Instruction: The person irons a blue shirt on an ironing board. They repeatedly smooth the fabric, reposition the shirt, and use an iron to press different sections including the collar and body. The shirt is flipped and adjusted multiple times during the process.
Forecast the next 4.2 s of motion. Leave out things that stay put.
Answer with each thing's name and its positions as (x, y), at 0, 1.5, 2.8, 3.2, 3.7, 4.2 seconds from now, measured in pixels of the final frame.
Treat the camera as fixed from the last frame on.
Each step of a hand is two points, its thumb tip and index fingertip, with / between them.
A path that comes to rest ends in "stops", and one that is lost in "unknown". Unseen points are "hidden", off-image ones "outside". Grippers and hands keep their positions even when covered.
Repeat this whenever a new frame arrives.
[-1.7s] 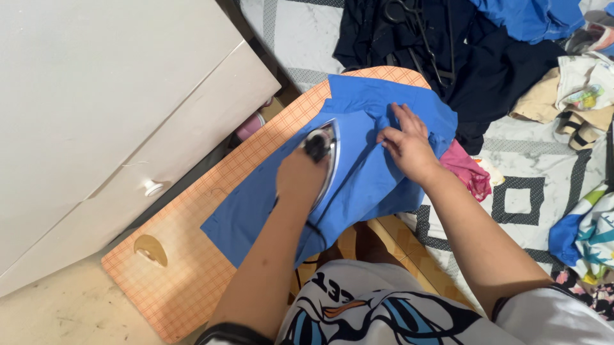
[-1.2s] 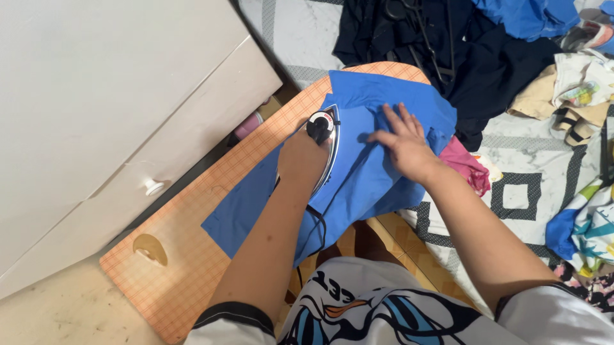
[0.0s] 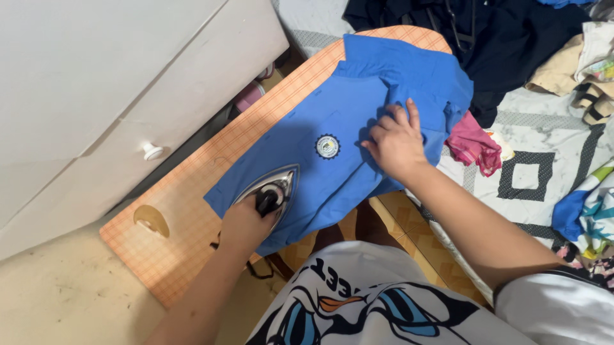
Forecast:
black and chrome clothes iron: (263, 198) (296, 181) (275, 208) (302, 198) (245, 234) (272, 193)
left hand: (280, 208)/(263, 202) (314, 187)/(295, 188) (287, 227)/(276, 218) (318, 217)/(305, 207) (256, 246)/(241, 244) (285, 201)/(269, 199)
right hand: (365, 145)/(375, 137) (361, 148)/(369, 145) (406, 189)/(387, 182) (376, 185)/(364, 158) (349, 182)/(339, 154) (335, 179)/(325, 151)

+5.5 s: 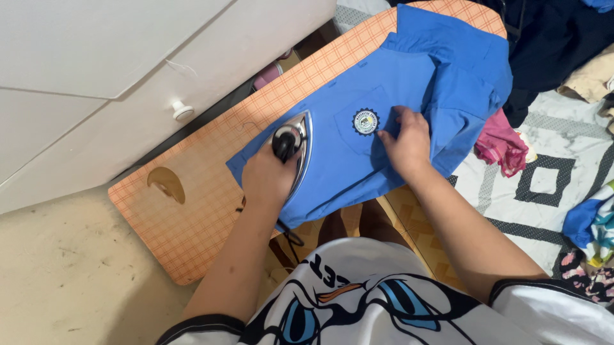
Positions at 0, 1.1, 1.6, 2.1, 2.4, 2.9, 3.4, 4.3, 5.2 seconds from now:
black and chrome clothes iron: (288, 153) (250, 166) (247, 181) (250, 191) (274, 174) (245, 215) (223, 189) (194, 226) (123, 261)
blue shirt with round badge: (379, 115) (379, 114) (379, 114) (379, 114) (379, 114) (379, 114) (380, 117) (361, 133) (337, 161)
left hand: (300, 154)/(282, 153) (260, 157)/(247, 166) (257, 178)/(244, 182) (265, 201)/(247, 200) (285, 187)/(269, 186) (257, 225)/(238, 225) (226, 171)/(214, 184) (200, 211)/(194, 219) (143, 260)/(136, 265)
right hand: (381, 136)/(396, 111) (385, 128)/(373, 107) (379, 149)/(356, 137) (379, 159)/(355, 143) (377, 160)/(353, 140) (381, 145)/(371, 130) (384, 122)/(397, 106) (379, 124)/(381, 120) (359, 131)/(363, 142)

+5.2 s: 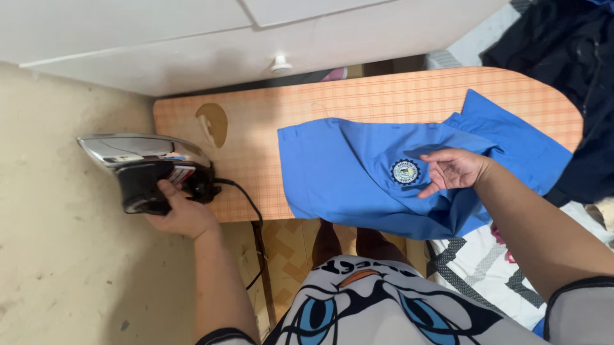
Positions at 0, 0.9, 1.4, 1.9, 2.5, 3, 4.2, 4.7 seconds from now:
black and chrome clothes iron: (155, 174) (171, 204) stops
blue shirt with round badge: (413, 172) (408, 178) (409, 181) (413, 180) (417, 184) (421, 181) (395, 174) (399, 175)
left hand: (162, 183)/(149, 185) (233, 236)/(228, 238) (370, 198)/(375, 180) (372, 179)/(369, 157) (364, 140)/(369, 139) (369, 139)/(368, 131) (372, 206)/(364, 189) (369, 205)/(364, 189)
right hand: (422, 155)/(424, 167) (414, 160)/(416, 173) (412, 163)/(415, 176) (417, 178)/(398, 167) (398, 193)/(392, 193) (443, 188)/(424, 183) (410, 194)/(410, 194) (411, 195)/(411, 197)

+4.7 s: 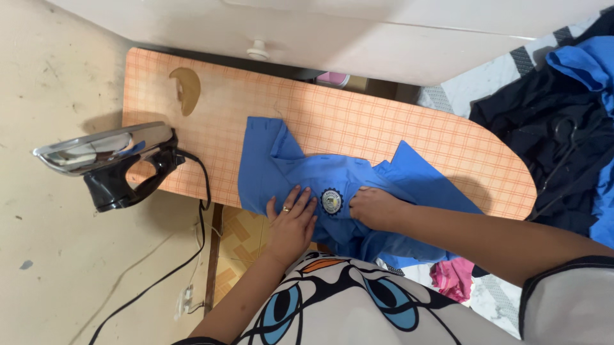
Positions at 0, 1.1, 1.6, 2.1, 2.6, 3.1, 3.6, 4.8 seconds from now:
blue shirt with round badge: (347, 196) (365, 201) (373, 199) (393, 203) (388, 204) (374, 206) (398, 172) (406, 183)
left hand: (314, 217)/(314, 201) (320, 209)/(317, 191) (337, 215)/(335, 194) (332, 209)/(332, 189) (319, 208)/(318, 189) (275, 141)/(258, 133) (277, 98)/(272, 98) (276, 88)/(274, 91)
right hand: (359, 217)/(359, 219) (399, 202)/(403, 197) (389, 200)/(392, 196) (461, 169)/(455, 172) (414, 146)/(418, 144) (435, 185)/(448, 174) (546, 135)/(556, 132) (481, 155)/(497, 147)

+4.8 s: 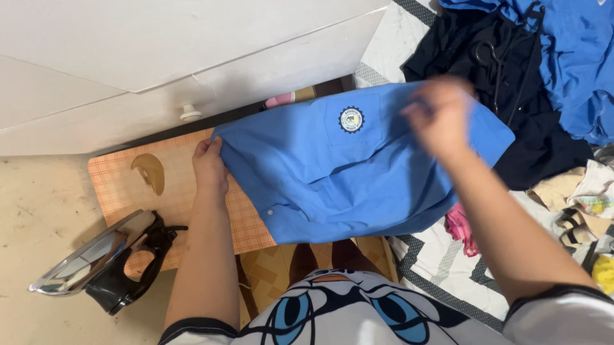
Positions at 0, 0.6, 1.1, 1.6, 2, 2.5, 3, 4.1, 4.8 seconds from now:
blue shirt with round badge: (360, 165) (361, 164) (355, 163) (342, 164) (356, 161) (342, 139) (353, 106) (375, 110) (348, 138)
left hand: (218, 136)/(219, 139) (255, 191)/(241, 189) (237, 194)/(226, 187) (225, 179)/(213, 171) (242, 160)/(234, 169) (220, 148)/(197, 131) (232, 202)/(231, 199) (232, 218)/(239, 214) (228, 174)/(233, 178)
right hand: (409, 112)/(418, 100) (390, 170)/(381, 156) (423, 144)/(427, 144) (425, 99)/(429, 98) (436, 106)/(455, 84) (428, 92)/(446, 84) (434, 88)/(432, 96) (467, 106)/(493, 97) (463, 85)/(477, 67)

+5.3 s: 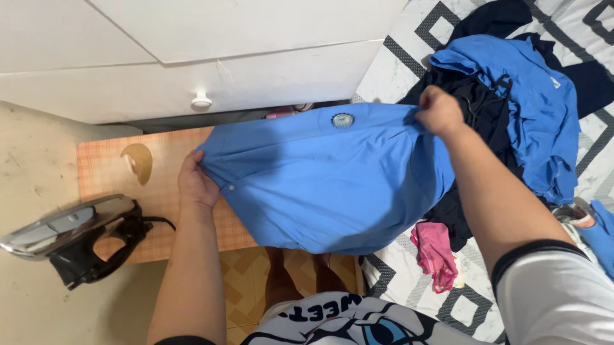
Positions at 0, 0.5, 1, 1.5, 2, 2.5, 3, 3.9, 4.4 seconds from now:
blue shirt with round badge: (331, 177) (334, 170) (329, 170) (351, 177) (337, 178) (338, 174) (339, 169) (340, 175) (326, 179)
left hand: (199, 151)/(205, 144) (199, 167)/(209, 156) (218, 141)/(223, 140) (226, 138)/(238, 137) (216, 136)/(225, 136) (213, 133)/(223, 132) (216, 133)/(225, 134) (239, 198)/(245, 201) (206, 179)/(203, 182)
right hand: (419, 116)/(423, 104) (437, 158)/(424, 132) (412, 121)/(421, 114) (463, 138)/(454, 150) (430, 125)/(410, 135) (420, 117)/(404, 126) (429, 127)/(429, 124) (444, 173)/(444, 171) (408, 171)/(413, 164)

